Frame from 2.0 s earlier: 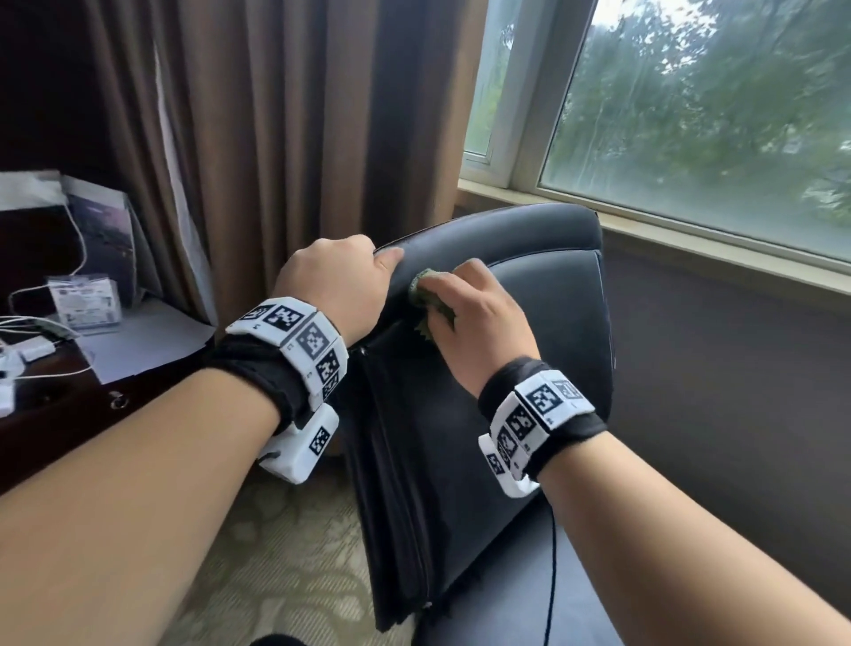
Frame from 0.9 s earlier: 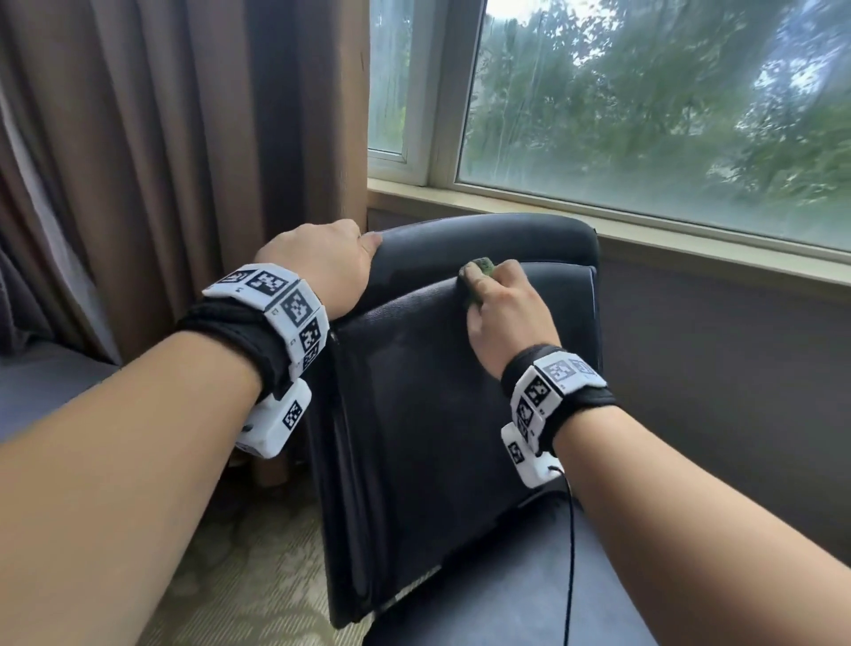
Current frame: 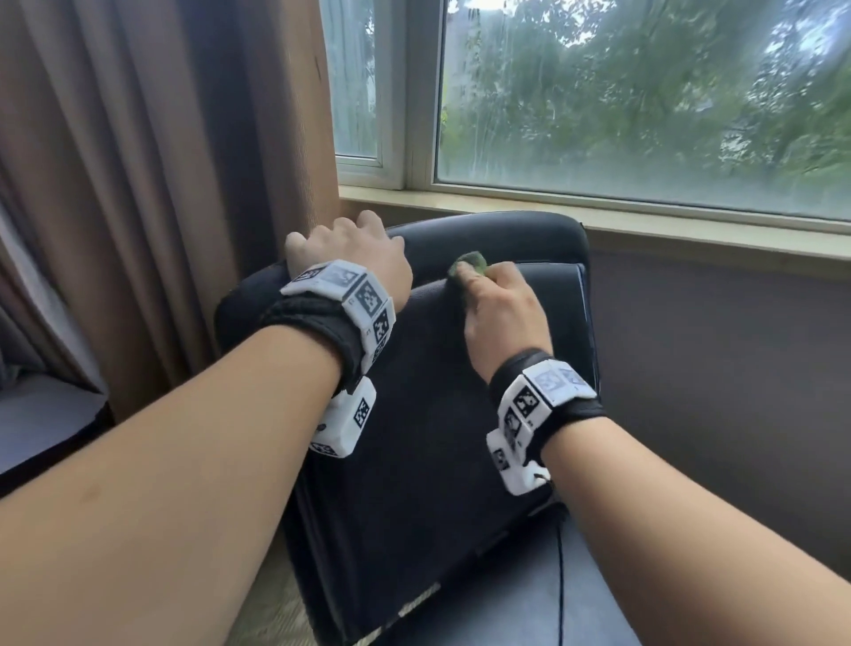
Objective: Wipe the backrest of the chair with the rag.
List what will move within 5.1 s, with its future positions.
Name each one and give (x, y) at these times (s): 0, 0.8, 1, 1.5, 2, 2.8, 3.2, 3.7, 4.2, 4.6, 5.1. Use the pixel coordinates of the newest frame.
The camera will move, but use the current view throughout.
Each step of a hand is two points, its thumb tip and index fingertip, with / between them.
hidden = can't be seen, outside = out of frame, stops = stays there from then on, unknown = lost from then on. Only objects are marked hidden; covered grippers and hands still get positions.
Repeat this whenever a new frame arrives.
green rag: (467, 266) (521, 264) (500, 275) (454, 271) (507, 258) (552, 259) (557, 260) (580, 273) (593, 246) (598, 243) (592, 328)
black leather office chair: (432, 440) (442, 436) (431, 439) (439, 434) (456, 432) (456, 425) (458, 423) (473, 419) (485, 416) (477, 414) (473, 418)
left hand: (393, 238)/(364, 245) (397, 242)/(362, 247) (389, 240)/(357, 246) (427, 226)/(403, 228) (492, 224)/(460, 233) (498, 237)/(449, 220) (498, 236)/(450, 220) (529, 255)/(490, 222) (561, 260)/(506, 214) stops
right hand: (469, 297)/(456, 266) (528, 285)/(509, 256) (498, 306)/(489, 273) (459, 296)/(445, 281) (505, 285)/(493, 263) (555, 270)/(542, 253) (559, 277)/(545, 257) (566, 300)/(561, 272) (602, 238)/(594, 224) (605, 244)/(593, 235) (594, 316)/(581, 297)

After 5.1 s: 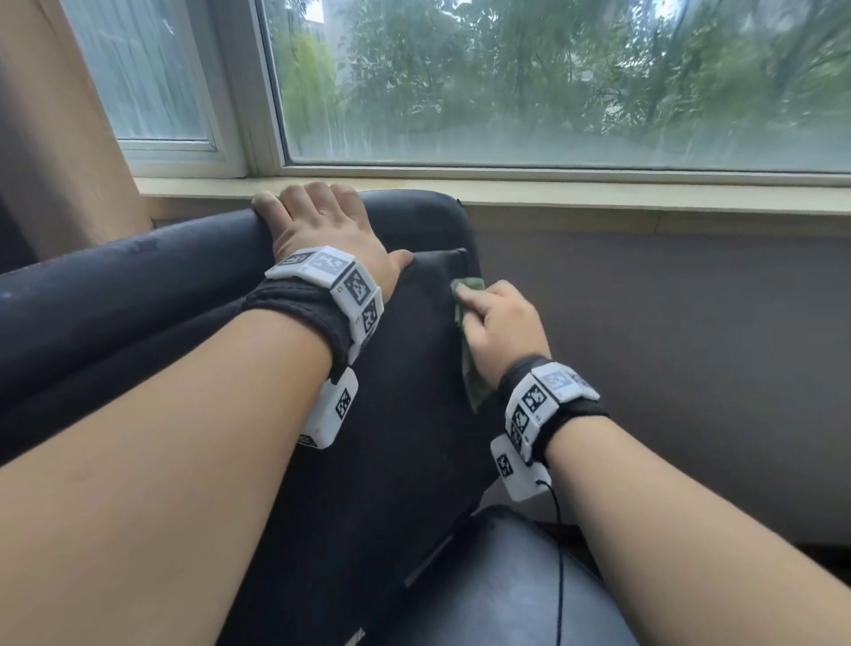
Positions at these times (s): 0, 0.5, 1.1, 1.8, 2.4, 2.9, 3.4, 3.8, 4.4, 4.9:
green rag: (468, 326) (468, 306) (419, 254) (551, 404) outside outside hidden hidden outside outside
black leather office chair: (352, 453) (346, 450) (343, 456) (406, 518) (406, 518) (406, 518) (406, 518) (406, 518) (406, 518) (452, 534)
left hand: (408, 251)/(330, 200) (406, 250)/(330, 199) (377, 226)/(337, 200) (406, 316)/(387, 224) (395, 545)/(396, 464) outside/(443, 546) outside/(477, 602) outside/(547, 632) outside outside
right hand: (467, 312)/(452, 290) (468, 299)/(453, 277) (426, 251)/(409, 235) (543, 359)/(519, 352) (777, 575)/(707, 536) outside unknown

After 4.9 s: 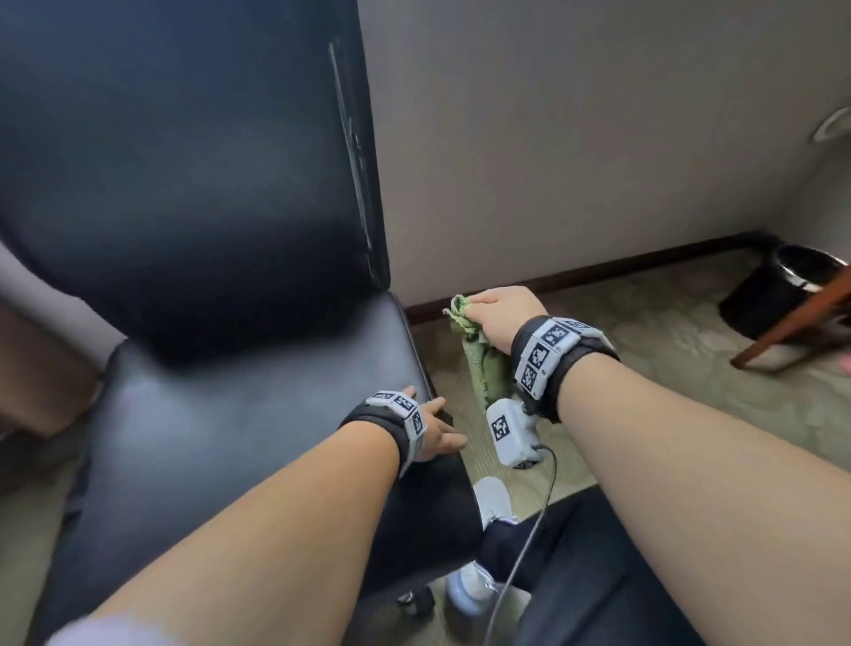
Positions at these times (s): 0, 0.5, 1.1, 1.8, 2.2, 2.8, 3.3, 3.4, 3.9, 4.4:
green rag: (479, 353) (465, 343) (530, 209) (442, 153) (453, 163) (405, 228) (414, 111) (411, 111) (401, 110) (386, 83)
black leather office chair: (239, 300) (260, 283) (324, 210) (324, 210) (318, 199) (292, 184) stops
left hand: (462, 453)/(459, 439) (420, 509)/(423, 499) (424, 246)/(429, 232) (438, 130)/(440, 79) (442, 90)/(441, 97) (374, 178)/(396, 172) (392, 74)/(375, 0) (392, 78)/(376, 9) (386, 93)/(373, 27) (383, 103)/(369, 36)
right hand: (466, 308)/(459, 312) (451, 299)/(443, 301) (564, 170)/(567, 146) (532, 77)/(542, 75) (525, 84)/(516, 104) (437, 179)/(440, 173) (440, 113)/(432, 72) (428, 132)/(411, 95) (410, 108)/(401, 48) (400, 82)/(398, 28)

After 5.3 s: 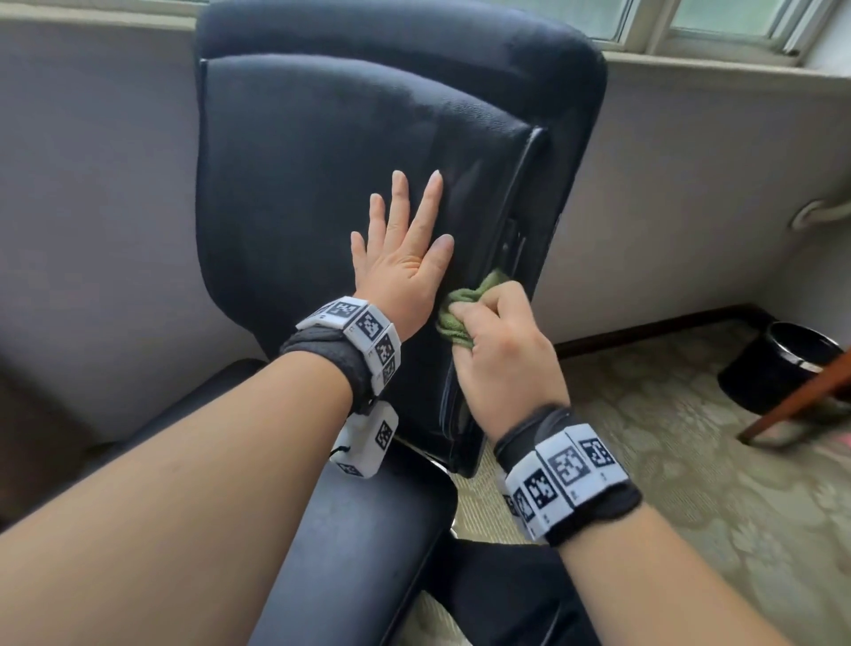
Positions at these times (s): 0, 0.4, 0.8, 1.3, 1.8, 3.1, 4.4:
green rag: (468, 304) (581, 197) (473, 285) (443, 280) (480, 256) (445, 373) (438, 402)
black leather office chair: (332, 280) (332, 280) (332, 280) (332, 280) (340, 281) (333, 339) (330, 383)
left hand: (443, 237)/(435, 178) (441, 238)/(433, 178) (436, 220)/(426, 175) (433, 284)/(428, 224) (482, 282)/(478, 239) (448, 376)/(439, 368) (439, 395)/(432, 391)
right hand: (455, 329)/(454, 314) (600, 133)/(617, 120) (480, 230)/(520, 225) (550, 252)/(534, 259) (539, 222)/(521, 248) (524, 284)/(507, 297) (519, 287)/(504, 302)

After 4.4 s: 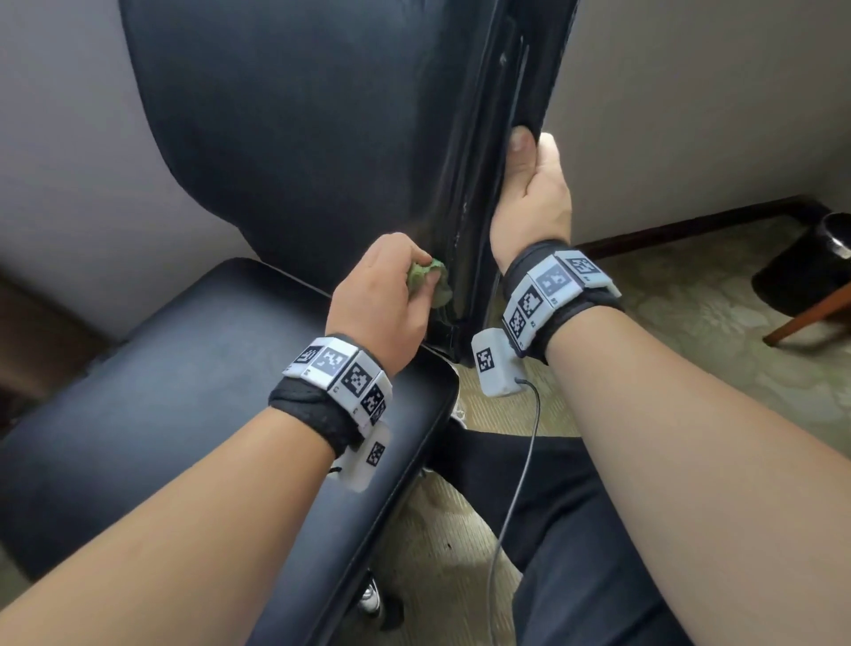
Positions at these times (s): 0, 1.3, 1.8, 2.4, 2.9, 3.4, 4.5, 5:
green rag: (428, 280) (442, 337) (433, 356) (430, 346) (439, 357) (436, 362) (481, 375) (434, 359)
black leather office chair: (312, 266) (321, 306) (309, 315) stops
left hand: (430, 272)/(421, 268) (438, 322)/(428, 325) (438, 341)/(429, 333) (435, 344)/(429, 325) (439, 351)/(445, 346) (432, 364)/(445, 340) (391, 399)/(329, 348) (389, 402)/(330, 349)
right hand: (526, 132)/(508, 160) (508, 225)/(488, 233) (456, 348)/(459, 341) (445, 331)/(446, 332) (452, 350)/(448, 366) (441, 344)/(437, 350) (481, 366)/(492, 365) (445, 354)/(441, 348)

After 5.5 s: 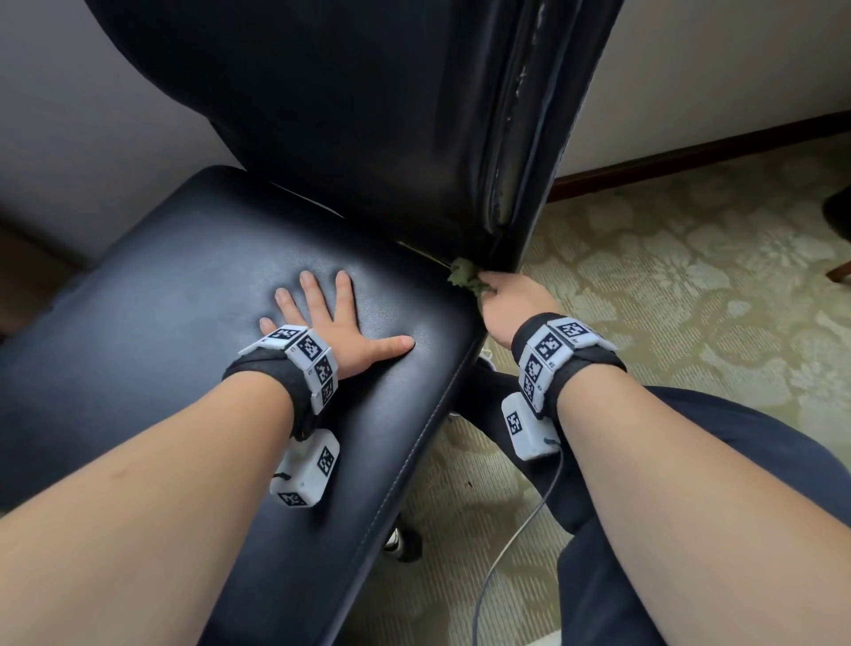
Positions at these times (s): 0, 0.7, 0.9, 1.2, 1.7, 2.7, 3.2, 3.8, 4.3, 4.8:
green rag: (467, 278) (494, 295) (491, 298) (488, 279) (498, 285) (473, 273) (461, 271) (494, 297) (496, 278) (506, 256)
right hand: (492, 291)/(479, 269) (501, 310)/(500, 308) (474, 296)/(467, 306) (481, 276)/(463, 272) (491, 294)/(493, 306) (473, 271)/(473, 288) (453, 269)/(455, 291) (475, 289)/(477, 306) (472, 262)/(476, 283) (496, 256)/(515, 272)

